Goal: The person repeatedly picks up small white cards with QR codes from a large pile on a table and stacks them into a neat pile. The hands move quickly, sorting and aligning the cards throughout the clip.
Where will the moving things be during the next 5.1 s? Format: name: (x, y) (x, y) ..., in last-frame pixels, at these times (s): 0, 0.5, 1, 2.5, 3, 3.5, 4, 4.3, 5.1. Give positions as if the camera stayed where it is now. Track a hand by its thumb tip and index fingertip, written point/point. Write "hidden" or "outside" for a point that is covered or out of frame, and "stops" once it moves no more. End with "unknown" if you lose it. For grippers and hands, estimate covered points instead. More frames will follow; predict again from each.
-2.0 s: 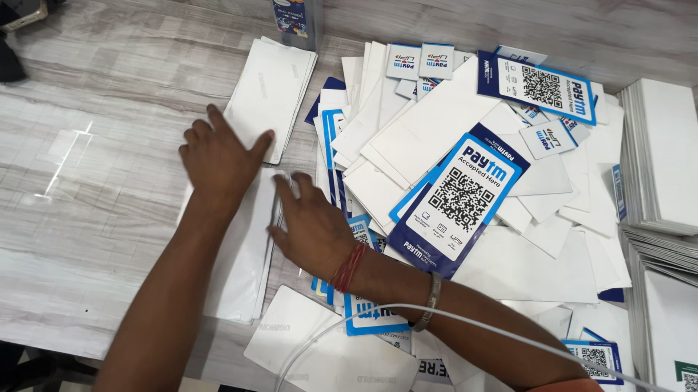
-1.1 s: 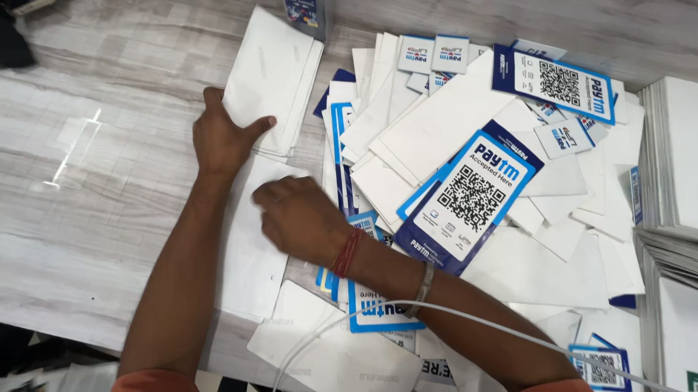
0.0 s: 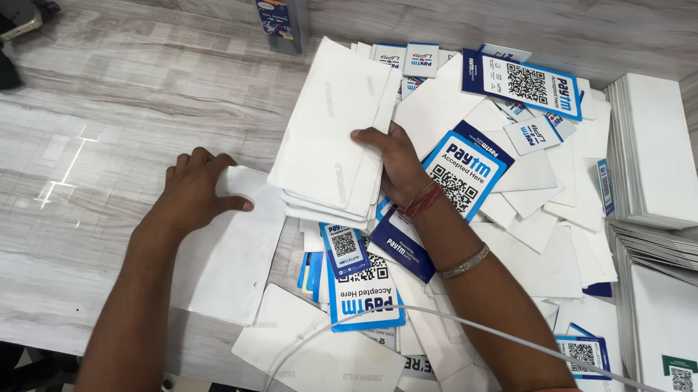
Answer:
stack of white watermarked backing sheets: (335, 128) (324, 140) (288, 133) (261, 127) (258, 130) (263, 137) stops
thin stack of white sheets: (231, 246) (250, 177) (234, 144) (210, 162) (218, 142) hidden hidden hidden hidden
bundle of long white cards with handwriting: hidden hidden hidden hidden hidden (380, 117) (373, 105) (366, 107) (514, 149)
large blue Paytm QR card: (449, 194) (449, 194) (449, 194) (449, 194) (449, 194) (452, 214) (445, 212) (450, 212) (473, 206)
left hand: (249, 211)/(231, 166) (269, 118)/(253, 106) (237, 120)/(222, 102) (295, 141)/(249, 96) (307, 138)/(288, 125) (390, 145)/(349, 129) (382, 121)/(347, 116) (358, 110)/(338, 117) (483, 170)/(443, 158)
right hand: (356, 135)/(351, 124) (340, 154)/(341, 134) (296, 134)/(320, 100) (309, 194)/(304, 162) (319, 188)/(315, 159) (475, 146)/(501, 122) (477, 142)/(500, 121) (457, 148)/(471, 128) (550, 106)/(496, 99)

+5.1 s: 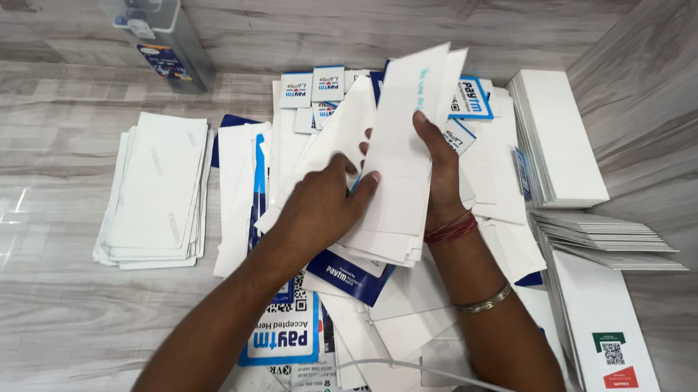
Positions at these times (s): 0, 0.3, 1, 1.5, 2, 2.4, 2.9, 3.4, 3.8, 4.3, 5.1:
bundle of long white cards with handwriting: (406, 158) (426, 148) (433, 118) (438, 118) (428, 113) (425, 111) (431, 110) (527, 120) (567, 127) (572, 131) (572, 131)
large blue Paytm QR card: (351, 272) (351, 272) (351, 272) (351, 272) (351, 272) (351, 272) (351, 272) (351, 272) (351, 272) (351, 272) (350, 192)
small blue Paytm QR card: (522, 174) (522, 174) (522, 174) (522, 174) (522, 174) (522, 174) (522, 174) (525, 173) (526, 172) (502, 157) (497, 153)
left hand: (383, 183)/(352, 173) (396, 275)/(411, 155) (439, 225)/(412, 120) (407, 251)/(414, 128) (416, 251)/(409, 106) (422, 242)/(410, 114) (430, 242)/(408, 112) (515, 173)/(506, 140) (534, 152)/(533, 145) (492, 173)/(499, 157) (369, 186)/(325, 121)
right hand: (423, 113)/(384, 110) (454, 97)/(408, 95) (450, 82)/(415, 80) (468, 76)/(439, 85) (430, 101)/(418, 93) (426, 104)/(422, 89) (422, 115)/(427, 86) (499, 131)/(547, 88) (548, 148)/(569, 131) (541, 161)/(569, 140) (427, 178)/(455, 145)

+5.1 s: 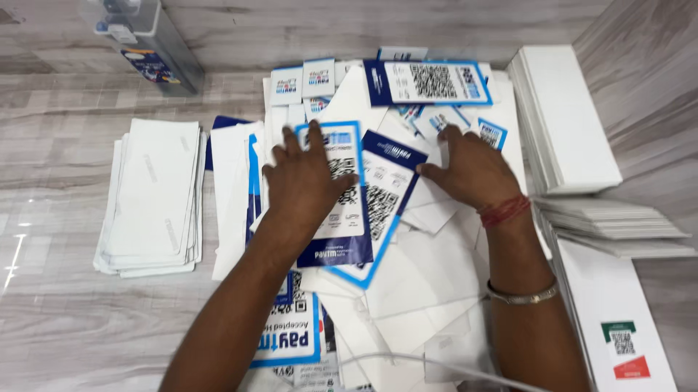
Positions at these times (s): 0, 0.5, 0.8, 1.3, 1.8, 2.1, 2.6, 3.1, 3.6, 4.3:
large blue Paytm QR card: (333, 194) (361, 204) (415, 225) (425, 216) (418, 227) (423, 214) (418, 234) stops
large blue Paytm QR card: (382, 205) (401, 201) (395, 264) (398, 250) (408, 265) (435, 282) stops
bundle of long plain white cards: hidden hidden hidden (282, 159) (270, 138) (276, 122) (279, 113) (457, 110) (441, 100) (423, 128)
left hand: (359, 183)/(310, 121) (352, 155)/(327, 114) (365, 166)/(343, 117) (324, 178)/(258, 126) (287, 142)/(236, 91) (278, 139)/(241, 77) (258, 117)/(234, 58) (363, 174)/(309, 105) (261, 136)/(229, 111) (379, 206)/(342, 141)
right hand: (418, 171)/(444, 135) (410, 153)/(428, 140) (381, 171)/(405, 124) (390, 176)/(411, 142) (361, 212)/(368, 155) (332, 226)/(335, 150) (334, 203)/(336, 153) (448, 88)/(433, 91) (439, 89)/(422, 96) (416, 107)/(400, 102)

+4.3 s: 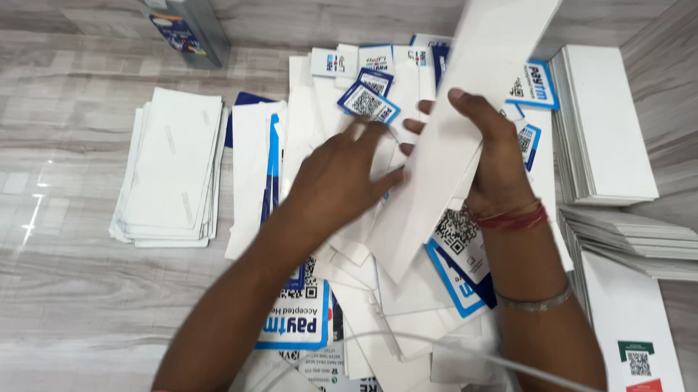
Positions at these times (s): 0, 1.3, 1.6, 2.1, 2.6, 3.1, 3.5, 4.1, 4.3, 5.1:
bundle of long plain white cards: (464, 125) (428, 139) (424, 145) (454, 129) (465, 120) (483, 122) (430, 134) (425, 142) (419, 151) (433, 162)
left hand: (405, 200)/(375, 130) (378, 162)/(369, 134) (402, 177)/(394, 141) (355, 125)/(334, 109) (413, 186)/(389, 162) (362, 175)/(335, 161) (424, 201)/(416, 156) (395, 194)/(339, 170) (391, 186)/(347, 169) (372, 137)/(356, 108)
right hand: (462, 102)/(442, 96) (410, 124)/(401, 115) (415, 144)/(419, 100) (450, 128)/(443, 103) (451, 124)/(455, 90) (478, 121)/(473, 94) (423, 137)/(425, 103) (425, 145)/(446, 98) (416, 150)/(440, 112) (424, 132)/(425, 115)

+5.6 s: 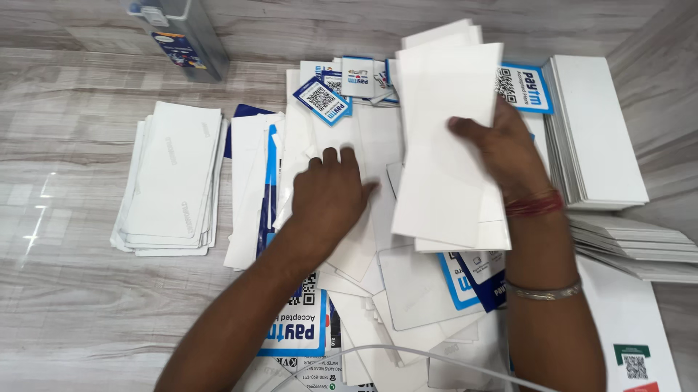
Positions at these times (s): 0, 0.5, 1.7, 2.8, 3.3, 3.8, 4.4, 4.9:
bundle of long plain white cards: (449, 142) (444, 147) (428, 163) (397, 169) (400, 159) (409, 149) (426, 133) (425, 133)
left hand: (383, 183)/(348, 152) (396, 206)/(352, 178) (303, 144)/(275, 103) (400, 228)/(393, 167) (374, 174)/(365, 82) (360, 143)/(356, 122) (357, 139)/(334, 106) (357, 147)/(334, 86)
right hand: (447, 120)/(454, 90) (444, 133)/(456, 110) (424, 148)/(429, 113) (401, 162)/(418, 126) (441, 170)/(421, 127) (453, 134)/(511, 103) (490, 135)/(529, 112) (486, 146)/(512, 114)

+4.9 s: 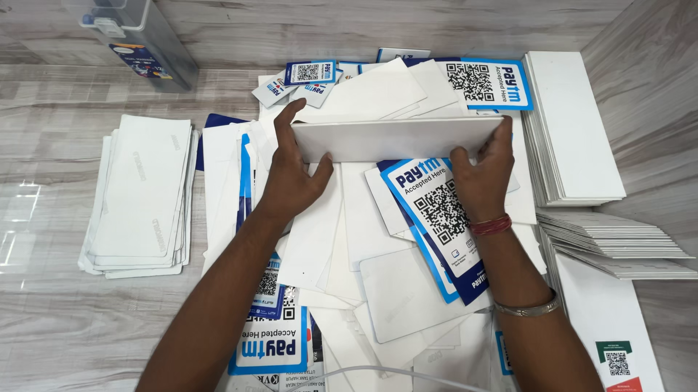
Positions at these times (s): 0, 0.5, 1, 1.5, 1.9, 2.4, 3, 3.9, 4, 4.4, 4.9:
bundle of long plain white cards: (397, 139) (417, 111) (591, 123) (572, 117) stops
fanned bunch of long white cards: (376, 94) (376, 94) (376, 94) (376, 94) (376, 94) (366, 116) (373, 116) (370, 123) (362, 124) (365, 130) (383, 126)
left hand: (329, 158)/(300, 98) (324, 122)/(282, 88) (586, 118)/(536, 100) (599, 107)/(537, 81) (566, 147)/(548, 115) (349, 166)/(311, 119) (328, 147)/(294, 126) (344, 160)/(306, 122) (336, 152)/(306, 122) (324, 155)/(296, 120) (297, 137)/(262, 106)
right hand: (460, 149)/(482, 116) (493, 130)/(507, 105) (624, 162)/(610, 146) (664, 161)/(623, 178) (597, 176)/(620, 162) (415, 139)/(432, 124) (429, 112)/(460, 103) (378, 135)/(409, 131) (355, 154)/(372, 94) (360, 173)/(366, 99) (350, 155)/(350, 95)

